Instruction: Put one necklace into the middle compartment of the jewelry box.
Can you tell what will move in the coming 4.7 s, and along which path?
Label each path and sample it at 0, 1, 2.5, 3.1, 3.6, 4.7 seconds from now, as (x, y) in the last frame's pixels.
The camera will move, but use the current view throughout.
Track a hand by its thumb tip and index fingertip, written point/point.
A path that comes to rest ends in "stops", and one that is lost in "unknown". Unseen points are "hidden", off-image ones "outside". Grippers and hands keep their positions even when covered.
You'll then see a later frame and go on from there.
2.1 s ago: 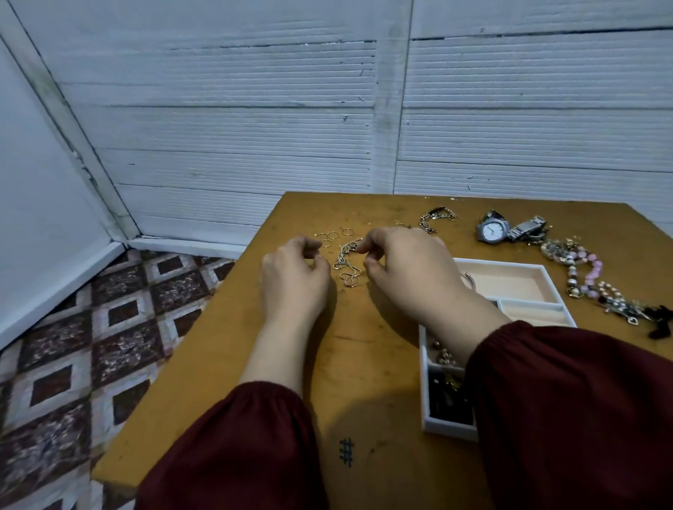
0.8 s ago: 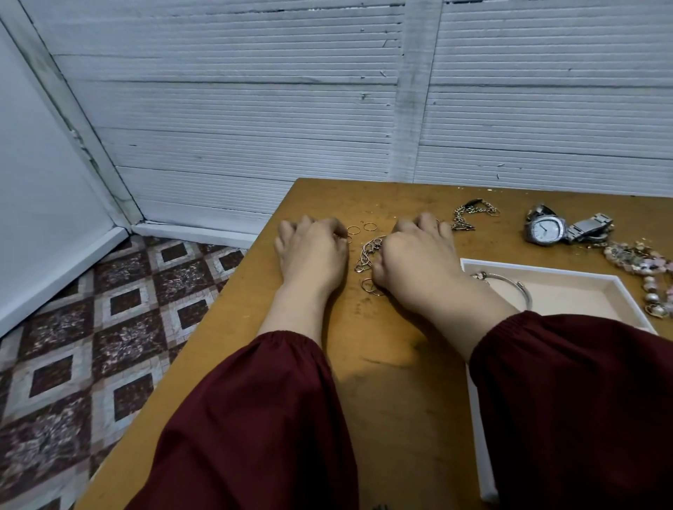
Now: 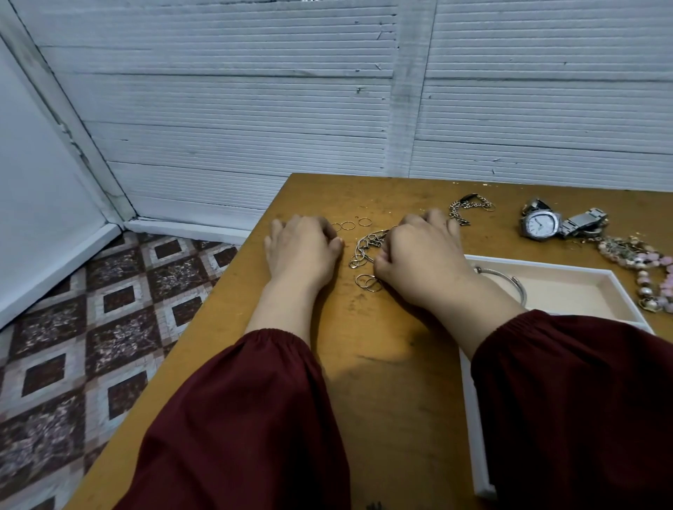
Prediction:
thin dark chain necklace: hidden hidden (410, 252) (540, 269) outside (625, 354)
thin metal ring: hidden hidden (347, 257) (415, 320) (457, 348) (456, 351)
left hand: (341, 232)/(333, 232) (329, 218)/(322, 227) (327, 249)/(334, 256) (394, 316)/(414, 318) (435, 343)/(453, 340) (434, 346)/(450, 339)
right hand: (376, 249)/(385, 247) (375, 247)/(387, 235) (430, 190)/(437, 199) (603, 166)/(620, 207) outside outside

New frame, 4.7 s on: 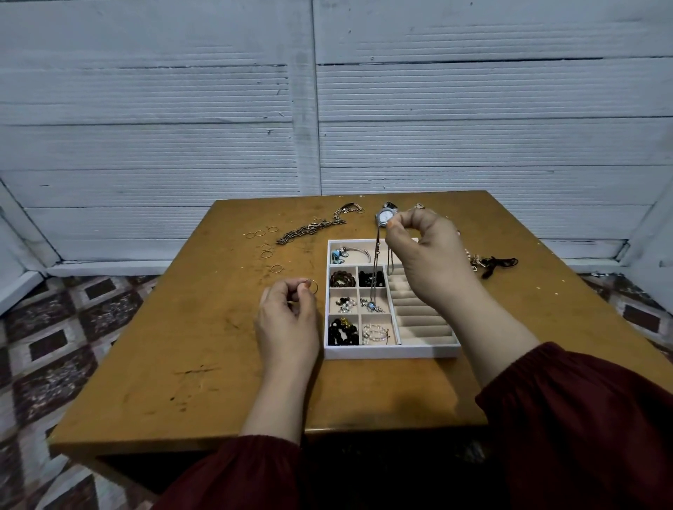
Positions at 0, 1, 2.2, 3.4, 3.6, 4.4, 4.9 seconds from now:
thin dark chain necklace: (377, 265) (371, 298) (374, 306) stops
thin metal ring: (312, 287) (313, 287) (327, 287) (395, 269) (397, 270) stops
left hand: (299, 286)/(309, 281) (298, 286)/(309, 283) (315, 286)/(325, 283) (400, 260)/(396, 254) (403, 264)/(397, 261) (405, 266)/(400, 263) (403, 260)/(408, 256)
right hand: (384, 228)/(388, 238) (376, 277)/(380, 284) (425, 275)/(426, 263) (444, 296)/(446, 274) (445, 296)/(447, 273) (444, 296)/(446, 273) (456, 292)/(450, 274)

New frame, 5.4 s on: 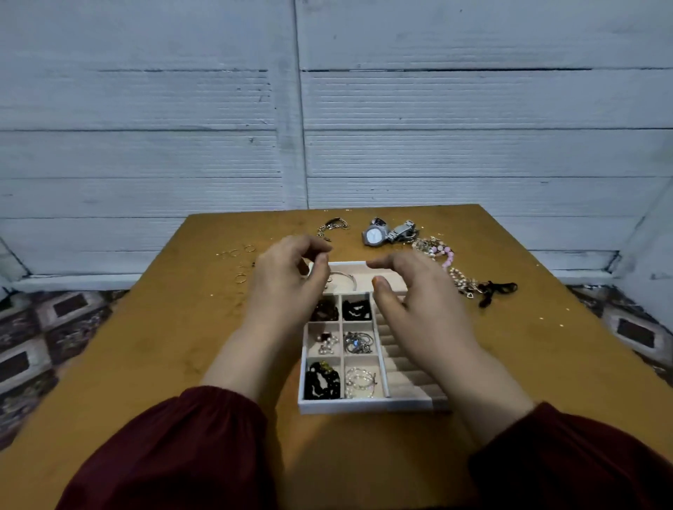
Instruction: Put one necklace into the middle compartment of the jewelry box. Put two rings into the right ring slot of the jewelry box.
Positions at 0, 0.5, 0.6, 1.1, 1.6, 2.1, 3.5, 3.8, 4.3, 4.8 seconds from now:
thin metal ring: (241, 279) (241, 279) (241, 279) (248, 282) (256, 285) (251, 264) (257, 241) (289, 232) (404, 255) (410, 277)
thin metal ring: (239, 278) (239, 278) (239, 278) (239, 278) (239, 278) (241, 276) (240, 261) (259, 255) (343, 264) (377, 283)
left hand: (324, 254)/(333, 248) (200, 242)/(205, 232) (193, 246)/(199, 234) (200, 249)/(206, 239) (207, 252)/(214, 244) (234, 268)/(231, 270) (242, 260)/(230, 261) (258, 254)/(248, 253) (343, 263)/(334, 263) (374, 280)/(372, 279)
right hand: (374, 275)/(366, 261) (255, 264)/(247, 253) (251, 273)/(246, 265) (236, 292)/(244, 283) (244, 287)/(248, 282) (254, 256)/(251, 257) (258, 236)/(258, 236) (292, 226)/(292, 225) (406, 246)/(406, 245) (417, 277)/(416, 272)

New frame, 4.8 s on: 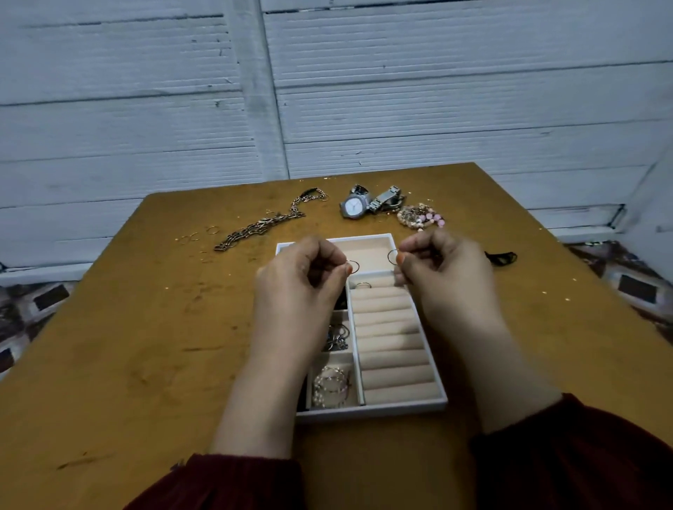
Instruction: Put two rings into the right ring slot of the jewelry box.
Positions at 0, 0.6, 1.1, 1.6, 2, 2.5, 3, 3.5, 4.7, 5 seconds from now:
thin metal ring: (393, 257) (385, 280) stops
thin metal ring: (352, 267) (350, 271) (351, 269) (350, 269) (350, 270) (351, 269) (361, 279) (373, 286) (369, 293) (369, 295)
left hand: (349, 264)/(345, 264) (347, 266)/(345, 265) (346, 266)/(344, 267) (345, 266)/(343, 266) (345, 264)/(343, 266) (347, 264)/(345, 266) (354, 273)/(353, 276) (368, 278)/(371, 278) (356, 284)/(363, 280) (358, 286)/(365, 284)
right hand: (402, 255)/(400, 250) (384, 272)/(382, 272) (388, 279)/(383, 278) (390, 269)/(394, 270) (385, 272)/(393, 273) (389, 258)/(397, 263) (440, 293)/(448, 267) (432, 327)/(435, 280) stops

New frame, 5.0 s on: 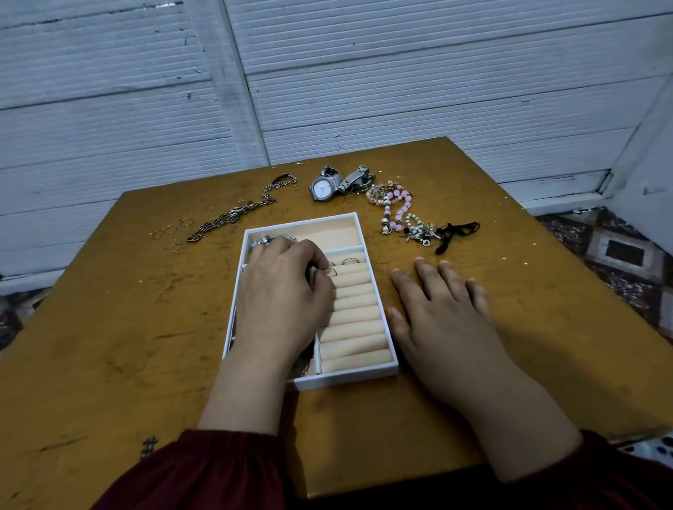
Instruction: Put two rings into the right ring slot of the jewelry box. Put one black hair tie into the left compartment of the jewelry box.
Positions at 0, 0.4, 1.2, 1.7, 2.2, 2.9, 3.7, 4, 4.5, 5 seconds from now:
white pearl bracelet: (414, 223) (414, 223) (414, 223) (414, 223) (414, 223) (417, 224) (420, 225) (422, 223) (419, 200) (422, 203)
left hand: (317, 265)/(325, 262) (317, 264)/(326, 262) (294, 238)/(301, 231) (366, 250)/(376, 244) (406, 208)/(425, 203) (419, 214)/(430, 210) (404, 219)/(416, 221) (416, 212)/(419, 212) (417, 165)/(417, 165) (416, 161)/(416, 161)
right hand: (389, 297)/(393, 254) (388, 298)/(393, 255) (387, 295)/(393, 261) (435, 276)/(435, 258) (477, 222)/(463, 206) (467, 205)/(461, 203) (474, 204)/(463, 205) (476, 204)/(465, 204) (465, 227)/(457, 216) (464, 215)/(466, 221)

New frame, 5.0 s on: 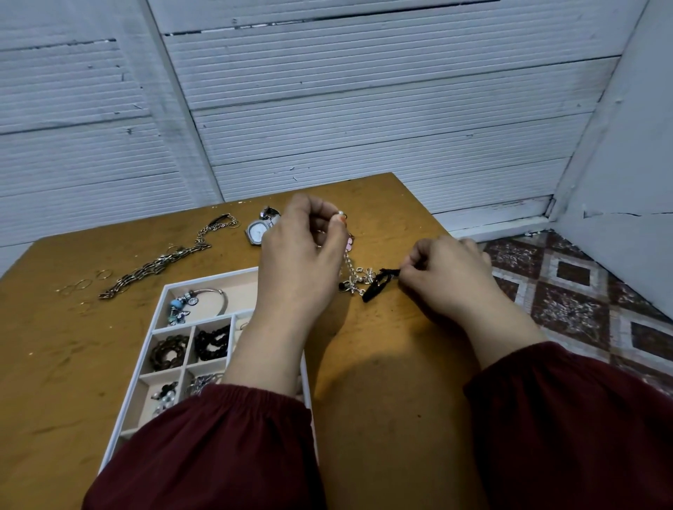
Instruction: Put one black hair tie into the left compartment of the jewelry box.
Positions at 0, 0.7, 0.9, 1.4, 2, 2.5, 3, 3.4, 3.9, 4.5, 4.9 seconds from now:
white pearl bracelet: (348, 256) (341, 244) (333, 237) (293, 241) (42, 358) outside (35, 388) (92, 393) (126, 402) (155, 401) (144, 407)
black hair tie: (382, 281) (386, 253) (384, 255) (362, 258) (217, 332) (148, 371) (148, 371) (153, 369) stops
left hand: (338, 211)/(338, 211) (330, 196)/(331, 193) (329, 185)/(328, 182) (287, 176)/(284, 173) (53, 252)/(31, 254) outside (36, 302)/(21, 305) (94, 328)/(92, 327) (129, 350)/(128, 353) (165, 379)/(153, 388) (146, 361)/(134, 381)
right hand: (401, 260)/(404, 266) (406, 229)/(404, 226) (397, 234)/(395, 226) (380, 233)/(382, 222) (264, 287)/(265, 278) (201, 315)/(197, 311) (200, 314)/(194, 311) (199, 313)/(196, 308) (200, 314)/(197, 310) (200, 316)/(196, 312) (193, 320)/(191, 314)

